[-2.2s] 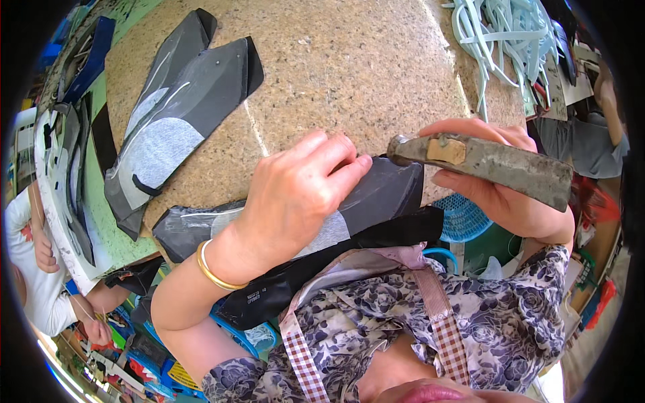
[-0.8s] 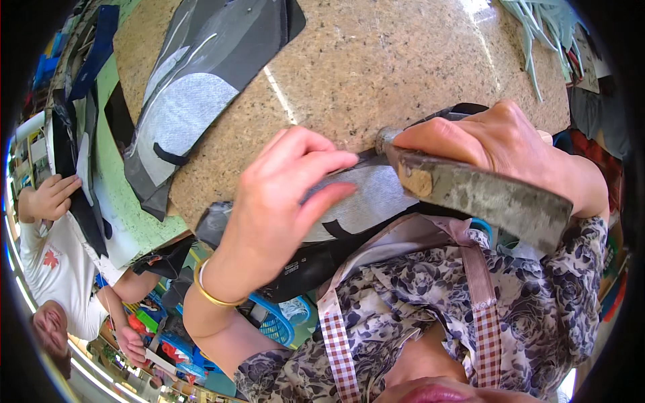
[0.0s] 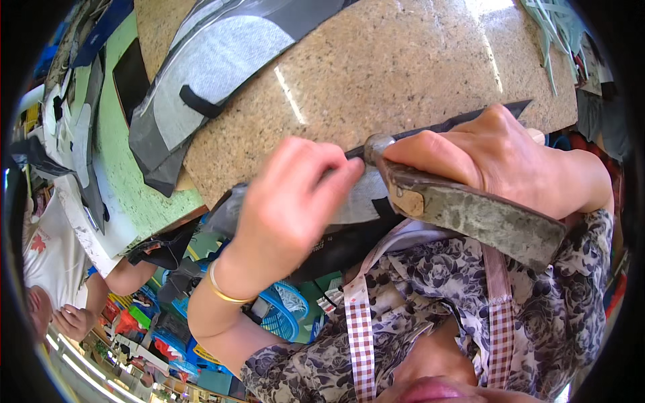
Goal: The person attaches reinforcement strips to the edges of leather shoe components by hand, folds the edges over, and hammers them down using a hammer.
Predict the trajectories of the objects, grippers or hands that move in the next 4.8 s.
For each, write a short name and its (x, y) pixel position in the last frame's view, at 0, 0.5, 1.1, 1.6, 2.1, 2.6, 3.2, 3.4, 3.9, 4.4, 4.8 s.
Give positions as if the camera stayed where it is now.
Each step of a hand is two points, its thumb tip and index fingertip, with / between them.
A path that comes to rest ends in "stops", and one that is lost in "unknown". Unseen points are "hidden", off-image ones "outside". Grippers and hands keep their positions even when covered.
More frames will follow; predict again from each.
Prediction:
hammer with wooden handle: (453, 201) (415, 197) (488, 135) (436, 175) (401, 190) outside outside stops
black and grey leather shoe piece: (368, 191) (351, 196) (409, 160) (377, 177) (354, 192) (450, 138) (398, 158) (398, 158) (398, 158) (390, 169) (390, 169)
pale blue reinforcement strip: hidden hidden hidden hidden hidden hidden hidden (417, 44) (374, 153) (393, 143) (395, 145)
left hand: (340, 189)/(346, 168) (290, 191)/(293, 180) (346, 174)/(353, 152) (316, 188)/(314, 172) (298, 202)/(287, 183) (428, 187)/(467, 149) (381, 222)/(410, 182) (430, 214)/(425, 128) (327, 179)/(320, 166) (328, 180)/(362, 151) (328, 180)/(329, 146)
right hand: (423, 204)/(399, 150) (373, 177)/(336, 121) (437, 153)/(407, 87) (405, 194)/(368, 149) (379, 201)/(341, 160) outside unknown

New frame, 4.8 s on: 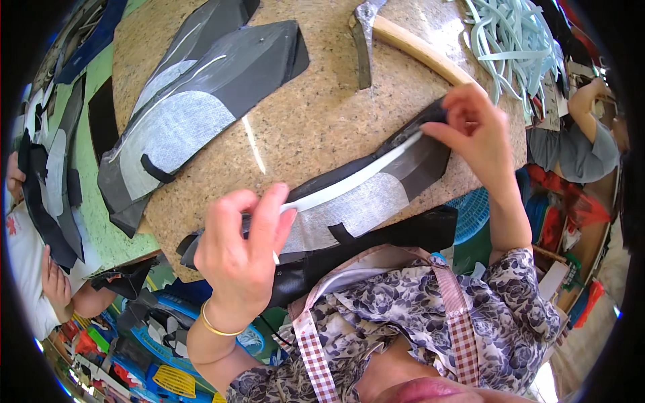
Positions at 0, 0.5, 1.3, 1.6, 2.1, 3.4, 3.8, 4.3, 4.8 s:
black and grey leather shoe piece: (338, 207) (305, 223) (287, 222) (322, 168) (336, 200) (322, 222) (344, 205) (309, 217) (320, 210)
pale blue reinforcement strip: (343, 186) (305, 204) (290, 198) (340, 177) (390, 163) hidden hidden (257, 216) hidden
left hand: (282, 216)/(285, 188) (246, 230)/(221, 212) (280, 278)/(279, 274) (294, 155)/(282, 124) (346, 232)/(324, 209) (390, 211)/(385, 207) (321, 249)/(325, 214) (233, 228)/(136, 183) (241, 224)/(252, 192)
right hand: (430, 135)/(441, 115) (350, 231)/(326, 213) (377, 213)/(348, 182) (366, 224)/(346, 197) (379, 229)/(365, 211) (437, 175)/(429, 162) (419, 201)/(426, 133) (334, 220)/(302, 197) (339, 239)/(301, 216)

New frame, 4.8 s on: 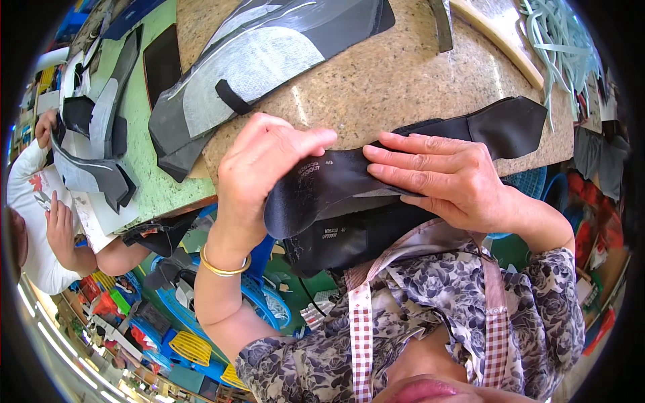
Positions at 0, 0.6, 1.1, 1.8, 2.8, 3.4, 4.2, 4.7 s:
black and grey leather shoe piece: (393, 166) (402, 165) (417, 163) (427, 160) (401, 172) (387, 254) (434, 250) (434, 250)
black and grey leather shoe piece: (257, 60) (257, 60) (257, 60) (257, 60) (257, 60) (257, 60) (260, 66) (92, 138)
left hand: (310, 173)/(329, 137) (272, 209)/(279, 195) (381, 210)/(393, 170) (392, 206)/(416, 163) (409, 215)/(421, 202) (341, 123)/(354, 94) (334, 17)/(322, 5) unknown
right hand: (409, 199)/(377, 168) (417, 211)/(376, 177) (447, 188)/(434, 157) (454, 192)/(444, 165) (491, 178)/(477, 157) (448, 214)/(426, 205) outside outside

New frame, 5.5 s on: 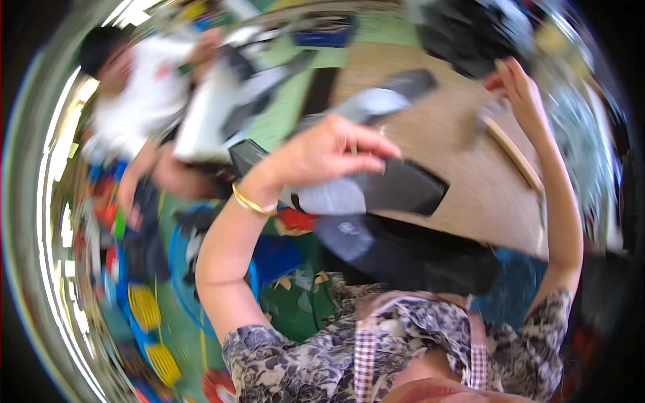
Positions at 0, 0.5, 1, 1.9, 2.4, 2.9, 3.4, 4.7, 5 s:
hammer with wooden handle: (504, 141) (493, 138) (517, 243) (515, 246) (507, 247) (493, 268) (467, 278) (479, 251) (459, 270)
black and grey leather shoe piece: (343, 191) (427, 235) (434, 243) (422, 234) (430, 240) (429, 243) (412, 241) (436, 242) (430, 238)
left hand: (380, 171)/(396, 156) (467, 224)/(481, 212) (457, 227)/(476, 218) (445, 218)/(460, 210) (447, 227)/(460, 219) (433, 227)/(441, 218) (406, 224)/(413, 213) (419, 221)/(427, 216) (404, 219)/(410, 211)
right hand: (498, 65)/(496, 73) (488, 136)/(491, 111) (499, 234)/(503, 209) (496, 231)/(499, 218) (493, 221)/(503, 190) (479, 251)/(479, 222) (456, 256)/(457, 225) (461, 231)/(463, 205) (445, 241)/(449, 218)

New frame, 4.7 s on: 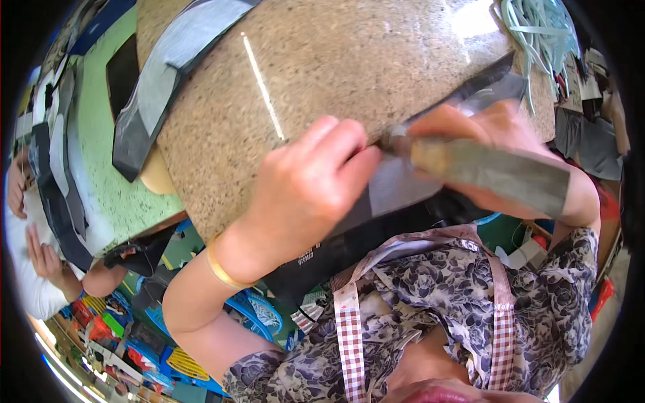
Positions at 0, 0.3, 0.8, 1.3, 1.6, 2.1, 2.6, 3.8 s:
hammer with wooden handle: (464, 166) (447, 201) (431, 214) (419, 194) (415, 123) outside outside outside
black and grey leather shoe piece: (398, 181) (387, 183) (378, 198) (382, 200) (397, 182) (409, 174) (409, 174) (388, 168)
smartphone in red case: (122, 76) (122, 76) (122, 76) (122, 76) (122, 76) (158, 57) (138, 70) (111, 104)
left hand: (360, 172)/(368, 161) (335, 184)/(338, 167) (323, 193)/(320, 179) (308, 205)/(304, 189) (295, 206)/(283, 176) (173, 50)/(144, 65) (153, 68)/(118, 60) (365, 220)/(411, 144)
right hand: (433, 163)/(422, 123) (417, 194)/(409, 158) (403, 207)/(377, 156) (379, 205)/(363, 167) (376, 118)/(330, 100) outside outside (520, 22)/(518, 7)

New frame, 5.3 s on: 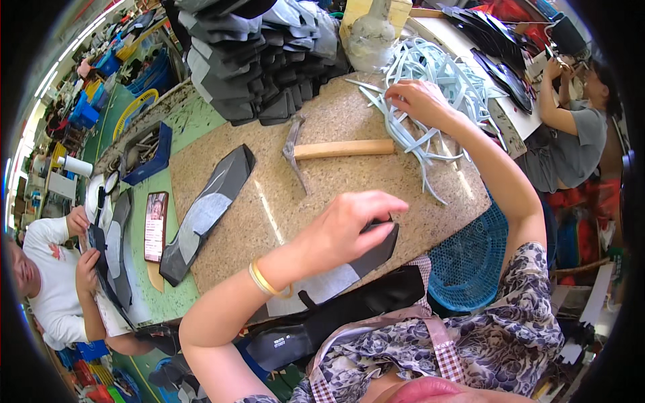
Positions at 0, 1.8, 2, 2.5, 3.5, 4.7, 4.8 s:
black and grey leather shoe piece: (322, 277) (301, 289) (301, 289) (301, 289) (301, 289) (316, 281) (316, 283)
pale blue reinforcement strip: hidden (272, 213) (272, 175) (217, 195) (305, 275) (325, 266) (323, 268)
left hand: (388, 230)/(406, 209) (271, 202)/(278, 186) (253, 198)/(257, 179) (219, 202)/(228, 183) (277, 287)/(274, 281) (279, 295)/(303, 277) (279, 295)/(300, 276)
right hand: (393, 105)/(385, 96) (372, 129)/(344, 82) (318, 193)/(298, 167) (381, 102)/(360, 77) (348, 256)/(341, 251) (371, 234)/(371, 226) (374, 224)/(376, 212)

